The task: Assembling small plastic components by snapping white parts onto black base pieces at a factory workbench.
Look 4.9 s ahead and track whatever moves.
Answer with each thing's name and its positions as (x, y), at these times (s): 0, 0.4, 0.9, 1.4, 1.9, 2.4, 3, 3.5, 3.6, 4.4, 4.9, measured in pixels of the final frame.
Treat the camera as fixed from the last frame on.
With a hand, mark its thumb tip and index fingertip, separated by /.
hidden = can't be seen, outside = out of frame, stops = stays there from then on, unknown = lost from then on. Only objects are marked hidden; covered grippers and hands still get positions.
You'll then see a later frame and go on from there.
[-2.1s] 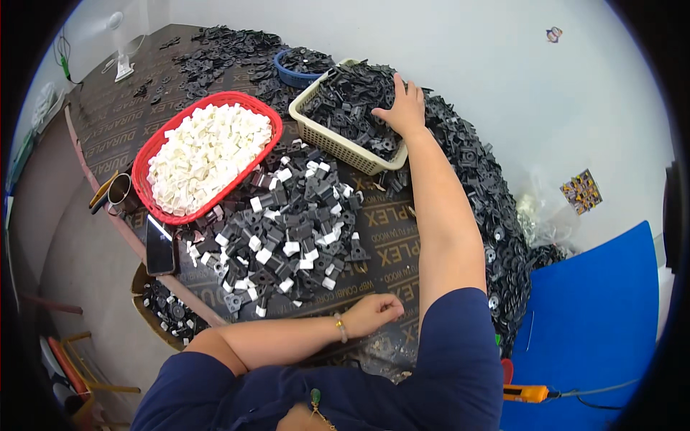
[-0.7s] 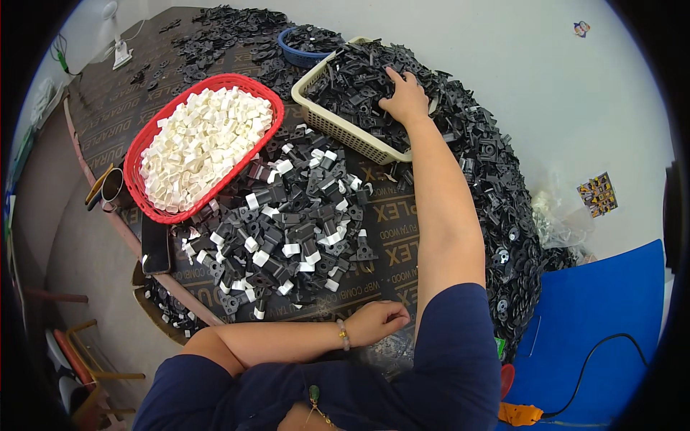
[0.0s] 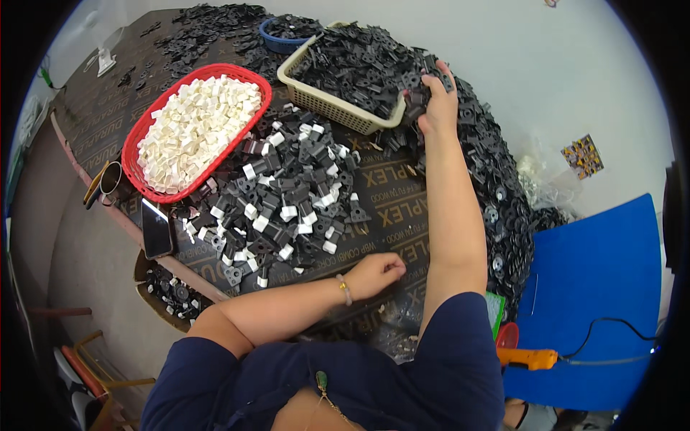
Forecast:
handful of black plastic parts: (423, 91) (437, 263) (425, 298) (425, 298) (425, 298) (425, 298) (425, 298) hidden hidden hidden hidden
handful of black plastic parts: hidden hidden (436, 174) (428, 161) (405, 232) (423, 277) (423, 277) (423, 277) (423, 277) hidden hidden
black plastic base piece: hidden hidden hidden hidden hidden (399, 258) (400, 272) (391, 273) (388, 272) (404, 276) (406, 277)
left hand: (402, 272)/(401, 272) (396, 255)/(397, 249) (383, 234)/(390, 254) (381, 229)/(390, 246) (391, 246)/(391, 235) (384, 276)/(401, 258) (396, 256)/(408, 268) (395, 269)/(396, 266) (397, 276)/(397, 270) (400, 283)/(410, 260) (397, 273)/(402, 263)
right hand: (426, 79)/(436, 64) (430, 273)/(439, 244) (414, 314)/(442, 283) (411, 171)/(427, 146) (410, 239)/(403, 221) (460, 334)/(467, 318) (420, 342)/(430, 319) (450, 324)/(452, 318) (450, 319)/(454, 312) (416, 287)/(425, 267) (413, 292)/(432, 276)

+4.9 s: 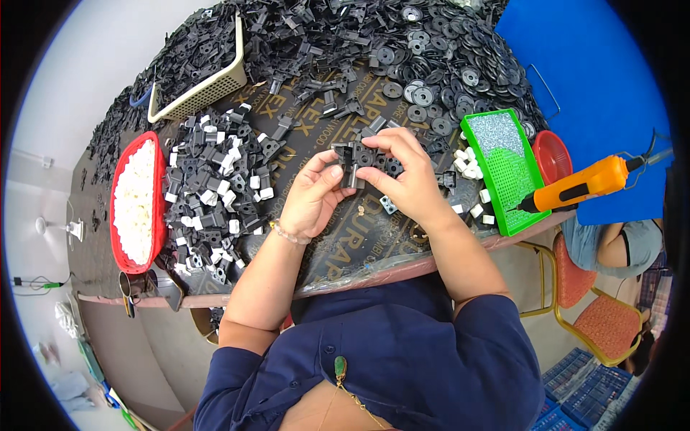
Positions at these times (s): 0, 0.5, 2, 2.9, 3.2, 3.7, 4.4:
black plastic base piece: (347, 165) (353, 165) (322, 161) (321, 153) (234, 160) hidden hidden
white plastic cap: hidden hidden (366, 159) (324, 178) (233, 180) hidden hidden
black plastic base piece: hidden hidden hidden hidden (284, 124) (289, 134) (329, 166)
left hand: (336, 169)/(338, 154) (352, 184)/(356, 160) (335, 170)/(315, 145) (297, 157)/(330, 149) (283, 156)/(312, 144) (285, 151)/(308, 149) (310, 153)/(326, 161)
right hand: (363, 174)/(371, 142) (362, 175)/(366, 144) (365, 166)/(363, 151) (319, 197)/(314, 139) (234, 188)/(234, 141) (307, 127)/(295, 125) (456, 173)/(454, 158)

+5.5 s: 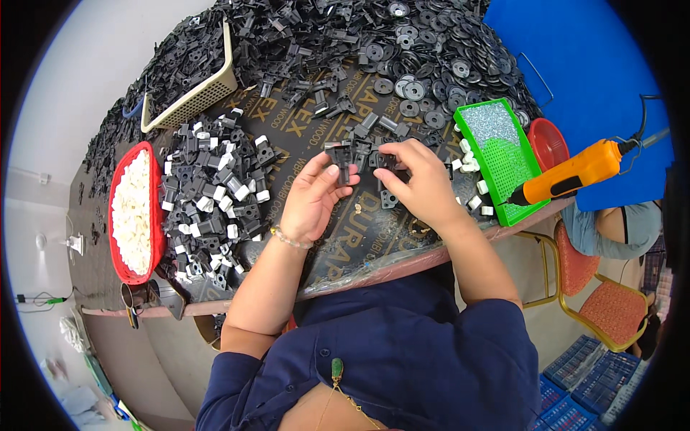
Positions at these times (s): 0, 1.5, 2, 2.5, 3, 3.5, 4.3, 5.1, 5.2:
black plastic base piece: (341, 165) (331, 151) (329, 165) (331, 170) (336, 160) (172, 175) hidden hidden hidden
white plastic cap: hidden hidden (397, 160) (361, 179) (341, 190) (182, 192) hidden hidden hidden
left hand: (334, 167)/(341, 150) (335, 172)/(336, 164) (337, 176)/(324, 150) (346, 178)/(319, 154) (319, 171)/(348, 155) (296, 154)/(315, 156) (310, 153)/(335, 149) (331, 167)/(325, 141) (343, 177)/(333, 144)
right hand: (383, 175)/(385, 151) (455, 155)/(447, 146) (399, 169)/(392, 152) (361, 181)/(359, 170) (333, 204)/(327, 141) (184, 207)/(175, 157) (348, 163)/(331, 145) (386, 157)/(385, 143) (385, 157)/(385, 148)

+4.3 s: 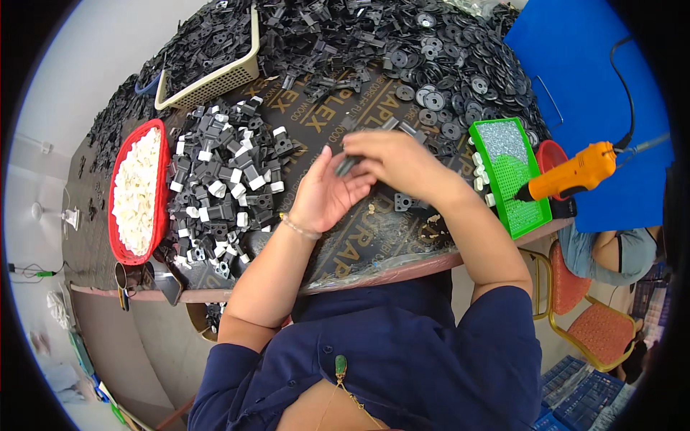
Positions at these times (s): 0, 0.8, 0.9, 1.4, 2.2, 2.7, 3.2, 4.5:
black plastic base piece: (347, 165) (350, 157) (353, 160) (361, 164) (376, 175) (367, 159) (350, 162) (329, 139)
white plastic cap: hidden hidden hidden hidden hidden hidden (441, 154) (335, 162)
left hand: (329, 149)/(353, 148) (350, 165)/(345, 139) (362, 176)/(354, 143) (351, 166)/(357, 142) (375, 188)/(379, 169) (363, 179)/(365, 171) (356, 172)/(342, 145) (321, 154)/(356, 151)
right hand: (366, 163)/(352, 144) (402, 161)/(403, 148) (402, 161)/(402, 153) (381, 184)/(383, 159) (388, 178)/(390, 162) (453, 154)/(459, 149) (442, 158)/(443, 147) (328, 182)/(328, 124)

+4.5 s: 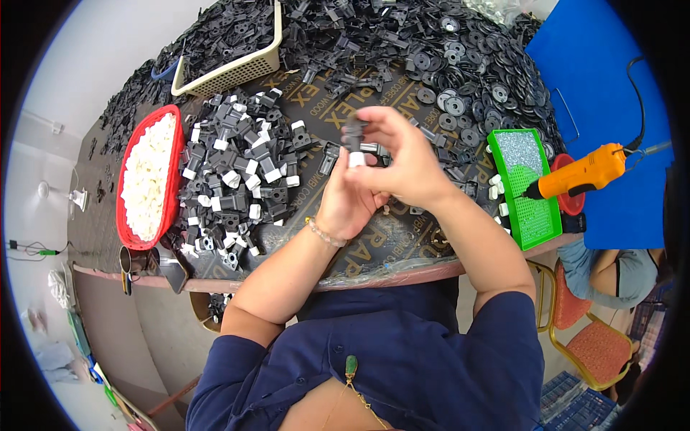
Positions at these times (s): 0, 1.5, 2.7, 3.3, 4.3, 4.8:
black plastic base piece: hidden (388, 168) (403, 186) (379, 160) (387, 180) (229, 86)
white plastic cap: hidden hidden hidden hidden (401, 202) (226, 111)
left hand: (342, 150)/(377, 150) (378, 174)/(375, 169) (398, 199)/(400, 184) (376, 174)/(380, 162) (386, 184)/(398, 182) (372, 165)/(363, 144)
right hand: (348, 179)/(352, 120) (424, 216)/(418, 196) (411, 188)/(420, 179) (487, 191)/(495, 187) (391, 202)/(394, 146) (213, 145)/(232, 59)

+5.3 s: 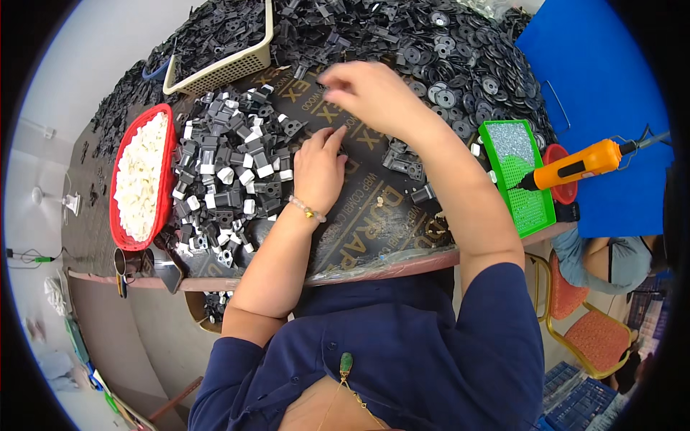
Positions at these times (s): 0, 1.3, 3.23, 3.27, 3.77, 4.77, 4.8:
left hand: (339, 157)/(342, 126) (360, 155)/(363, 144) (369, 166)/(375, 160) (368, 166)/(374, 159) (368, 163)/(360, 130) (370, 169)/(364, 127) (368, 169)/(367, 126)
right hand: (329, 99)/(327, 83) (386, 178)/(389, 161) (484, 180)/(482, 175) (484, 180)/(483, 175) (475, 174)/(470, 164) (383, 188)/(378, 132) (382, 195)/(377, 129)

